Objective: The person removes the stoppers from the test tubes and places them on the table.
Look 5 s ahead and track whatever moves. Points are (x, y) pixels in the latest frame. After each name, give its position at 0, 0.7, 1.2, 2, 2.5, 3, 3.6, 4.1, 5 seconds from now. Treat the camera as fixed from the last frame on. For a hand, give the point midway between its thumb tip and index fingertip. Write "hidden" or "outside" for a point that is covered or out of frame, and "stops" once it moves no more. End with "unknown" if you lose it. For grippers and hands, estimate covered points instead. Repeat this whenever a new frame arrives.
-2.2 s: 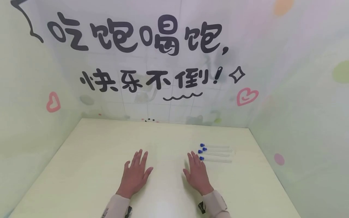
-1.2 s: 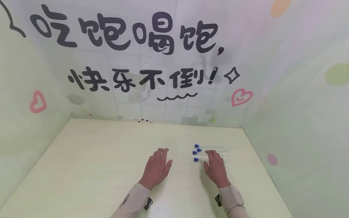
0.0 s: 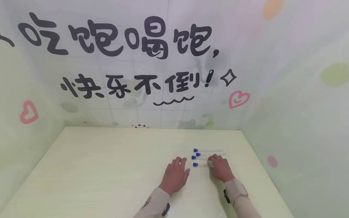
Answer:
blue stopper: (195, 165) (194, 169) (186, 169) (172, 177) (168, 177) (168, 177) (168, 176) (167, 175) (155, 174)
clear test tube: (210, 165) (210, 171) (204, 170) (191, 176) (187, 177) stops
left hand: (182, 164) (181, 167) (177, 168) (169, 177) (165, 178) (164, 178) (161, 177) (164, 175) (153, 174)
right hand: (204, 164) (204, 170) (198, 171) (186, 176) (182, 178) (181, 177) (181, 175) (181, 176) (186, 175)

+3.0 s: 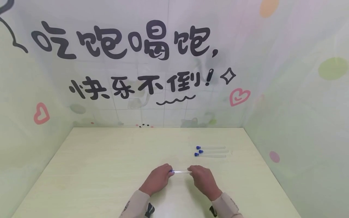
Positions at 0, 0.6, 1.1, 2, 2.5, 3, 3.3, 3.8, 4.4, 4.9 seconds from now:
blue stopper: (172, 172) (172, 171) (171, 171) (160, 169) (136, 177) (127, 185) (126, 188) (127, 186) (128, 184) (128, 184)
clear test tube: (191, 171) (191, 171) (191, 171) (191, 170) (207, 176) (209, 182) stops
left hand: (168, 174) (165, 172) (168, 171) (157, 170) (135, 178) (125, 187) (125, 189) (125, 187) (126, 186) (126, 177)
right hand: (185, 172) (184, 170) (184, 171) (190, 171) (202, 176) (204, 183) (203, 183) (202, 183) (203, 179) (206, 170)

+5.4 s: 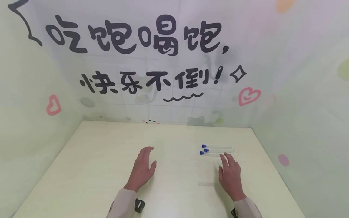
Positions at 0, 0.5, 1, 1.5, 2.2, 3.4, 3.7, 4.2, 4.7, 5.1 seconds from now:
blue stopper: (202, 153) (202, 153) (202, 153) (202, 153) (201, 155) (195, 157) (190, 158) (184, 158) (180, 159) (177, 159)
clear test tube: (217, 155) (217, 155) (217, 155) (217, 155) (216, 157) (211, 157) (206, 157) (201, 158) (198, 159) (195, 160)
left hand: (150, 154) (172, 148) (181, 149) (181, 145) (183, 150) (178, 153) (178, 154) (179, 156) (177, 160) (175, 160)
right hand: (215, 160) (216, 155) (215, 154) (214, 155) (212, 156) (207, 157) (203, 157) (198, 158) (196, 159) (191, 160)

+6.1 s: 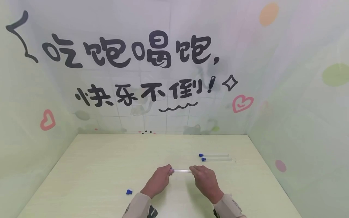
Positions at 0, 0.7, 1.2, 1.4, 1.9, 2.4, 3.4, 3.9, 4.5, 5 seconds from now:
blue stopper: (172, 171) (167, 168) (148, 164) (141, 169) (137, 172) (134, 173) stops
clear test tube: (191, 171) (190, 169) (203, 170) (206, 174) (210, 180) (210, 181) (210, 184) stops
left hand: (168, 172) (164, 168) (146, 165) (139, 170) (134, 173) (132, 174) (132, 173) (135, 168) (148, 162) (165, 160)
right hand: (187, 171) (189, 171) (199, 172) (202, 175) (207, 180) (207, 182) (206, 182) (205, 178) (210, 171) (214, 163)

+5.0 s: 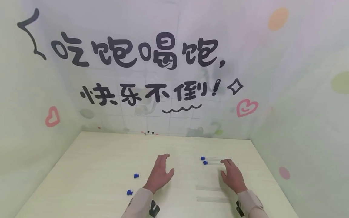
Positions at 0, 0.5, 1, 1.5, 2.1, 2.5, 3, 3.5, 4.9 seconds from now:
blue stopper: (205, 163) (205, 163) (205, 163) (206, 167) (202, 168) (195, 168) (188, 171) (183, 171) (177, 173)
clear test tube: (220, 164) (220, 164) (220, 164) (220, 167) (217, 169) (211, 168) (205, 171) (200, 171) (195, 174)
left hand: (167, 161) (180, 161) (186, 163) (185, 166) (185, 168) (184, 166) (184, 173) (179, 173) (173, 173)
right hand: (216, 166) (217, 163) (215, 164) (213, 167) (212, 169) (204, 169) (198, 171) (193, 173) (188, 174)

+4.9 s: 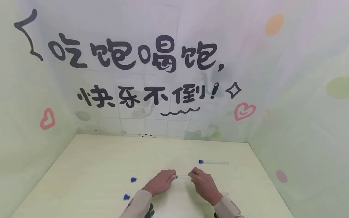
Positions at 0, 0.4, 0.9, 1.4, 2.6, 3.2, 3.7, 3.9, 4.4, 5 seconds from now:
blue stopper: (175, 177) (175, 175) (169, 170) (145, 163) (139, 169) stops
clear test tube: (194, 177) (193, 177) (194, 173) (206, 174) (211, 177) stops
left hand: (171, 177) (171, 176) (165, 171) (142, 165) (136, 166) (136, 164) (144, 163) (151, 161) (172, 158) (187, 155)
right hand: (186, 178) (186, 178) (189, 175) (199, 176) (206, 176) (204, 173) (204, 170) (205, 166) (208, 161) (213, 158)

